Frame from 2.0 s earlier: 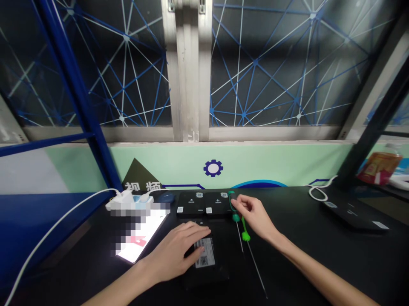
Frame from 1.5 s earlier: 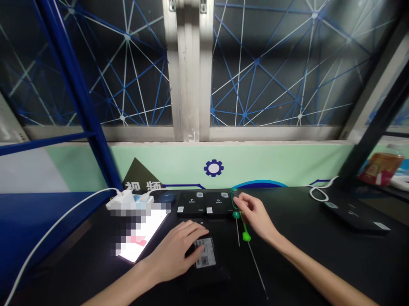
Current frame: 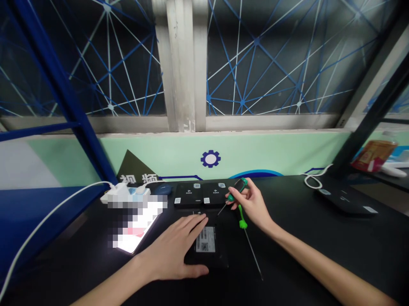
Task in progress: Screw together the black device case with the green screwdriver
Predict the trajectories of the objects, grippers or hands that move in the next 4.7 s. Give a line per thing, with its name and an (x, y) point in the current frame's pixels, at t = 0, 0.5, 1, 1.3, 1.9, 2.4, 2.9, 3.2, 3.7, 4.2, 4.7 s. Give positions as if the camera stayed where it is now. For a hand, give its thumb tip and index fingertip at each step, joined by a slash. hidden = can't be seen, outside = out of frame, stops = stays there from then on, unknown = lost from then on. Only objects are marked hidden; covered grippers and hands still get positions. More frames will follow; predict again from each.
dark green screwdriver: (231, 197) (231, 198) (219, 190) (216, 190) (217, 193) (217, 194) (217, 193) (217, 193) (219, 193) (218, 195) (215, 196)
left hand: (206, 274)/(211, 220) (204, 277)/(211, 220) (206, 279)/(211, 221) (206, 284)/(212, 222) (206, 283)/(213, 225) (204, 282)/(212, 224) (204, 281)/(212, 224) (204, 281)/(212, 224) (203, 279)/(212, 224) (204, 280)/(212, 224) (201, 276)/(211, 222)
right hand: (231, 189)/(238, 189) (229, 189)/(237, 188) (212, 183)/(220, 183) (209, 184)/(213, 183) (209, 184)/(211, 186) (210, 185)/(213, 187) (209, 186)/(213, 186) (208, 186)/(212, 185) (211, 183)/(215, 186) (210, 187)/(214, 187) (207, 189)/(210, 187)

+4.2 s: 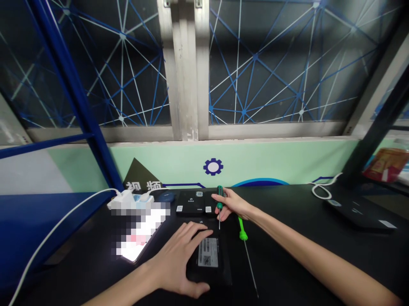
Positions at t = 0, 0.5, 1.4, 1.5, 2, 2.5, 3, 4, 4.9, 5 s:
dark green screwdriver: (220, 203) (217, 205) (235, 218) (234, 224) (235, 245) (230, 250) stops
black case cover with white label: (209, 255) (208, 252) (209, 251) (209, 251) (209, 251) (209, 251) (209, 252) (211, 207) (207, 208) (207, 208)
left hand: (204, 294)/(214, 234) (201, 290)/(212, 231) (206, 271)/(210, 230) (204, 251)/(209, 228) (189, 228)/(182, 242) (183, 228)/(180, 239) stops
right hand: (211, 195)/(216, 195) (209, 197)/(212, 195) (224, 202)/(226, 199) (224, 207)/(226, 204) (225, 217)/(228, 219) (215, 237)/(212, 223) (218, 288)/(200, 232) (213, 222)/(219, 202) (223, 223)/(218, 223) (224, 233)/(218, 236)

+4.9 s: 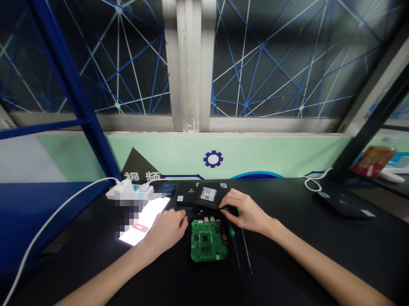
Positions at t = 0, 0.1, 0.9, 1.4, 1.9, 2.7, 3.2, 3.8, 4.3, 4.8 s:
green circuit board: (209, 241) (209, 241) (207, 240) (208, 228) (235, 189) (219, 214) (208, 232) (205, 235) stops
right hand: (224, 212)/(219, 212) (225, 221)/(219, 223) (221, 230)/(215, 232) (219, 222)/(216, 223) (234, 197)/(233, 192) (223, 211)/(227, 214) (223, 229)/(220, 230) (221, 227)/(222, 230) (223, 228)/(223, 231) (219, 219)/(218, 219)

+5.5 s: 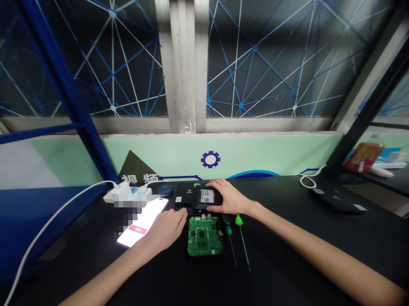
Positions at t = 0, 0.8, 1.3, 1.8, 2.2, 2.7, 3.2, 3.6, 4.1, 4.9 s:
black case cover with white label: (207, 197) (207, 197) (207, 227) (206, 234) stops
right hand: (209, 210)/(206, 187) (211, 211)/(203, 185) (216, 248)/(202, 211) (212, 260)/(200, 221) (213, 263)/(198, 222) (205, 244)/(195, 226) (201, 238)/(204, 237) (193, 233)/(205, 237) (193, 234)/(205, 239) (192, 238)/(204, 241)

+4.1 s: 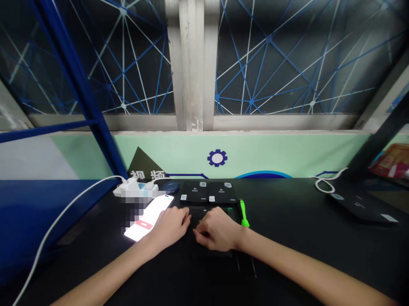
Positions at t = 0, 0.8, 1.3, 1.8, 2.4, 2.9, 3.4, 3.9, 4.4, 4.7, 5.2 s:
lime green and black screwdriver: (245, 224) (245, 224) (245, 224) (245, 224) (245, 222) (252, 218) (256, 190) (252, 187) (238, 200) (235, 203) (234, 202)
left hand: (187, 216)/(183, 224) (187, 215)/(185, 223) (188, 213)/(185, 223) (197, 216)/(194, 214) (198, 218)/(196, 216) (199, 218)/(196, 216) (198, 218)/(195, 216) (199, 218)/(195, 216) (198, 218)/(195, 216) (193, 212)/(190, 219) (193, 212)/(186, 227)
right hand: (197, 233)/(210, 239) (196, 236)/(208, 240) (229, 205)/(242, 219) (241, 201)/(252, 211) (238, 210)/(251, 219) (244, 208)/(259, 217) (256, 177)/(255, 191) (253, 182)/(250, 183) (242, 190)/(238, 197) (239, 192)/(235, 199) (238, 194)/(234, 200)

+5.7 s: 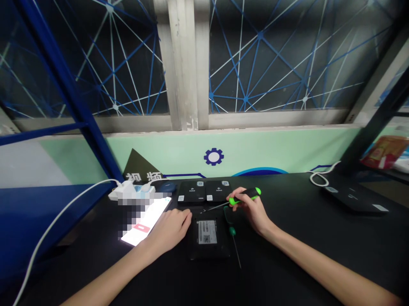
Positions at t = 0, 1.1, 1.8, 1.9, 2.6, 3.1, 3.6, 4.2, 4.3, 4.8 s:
left hand: (191, 213)/(185, 227) (190, 213)/(186, 223) (191, 223)/(201, 223) (191, 222)/(200, 223) (188, 218)/(197, 222) (188, 219)/(197, 222) (188, 218)/(197, 219) (189, 218)/(200, 214) (189, 218)/(200, 216) (188, 224)/(196, 224)
right hand: (236, 193)/(235, 199) (234, 190)/(231, 198) (233, 191)/(231, 198) (231, 192)/(230, 198) (232, 192)/(232, 196) (232, 194)/(232, 197) (230, 194)/(230, 198) (228, 197)/(227, 200) (228, 197)/(227, 200) (236, 191)/(237, 196)

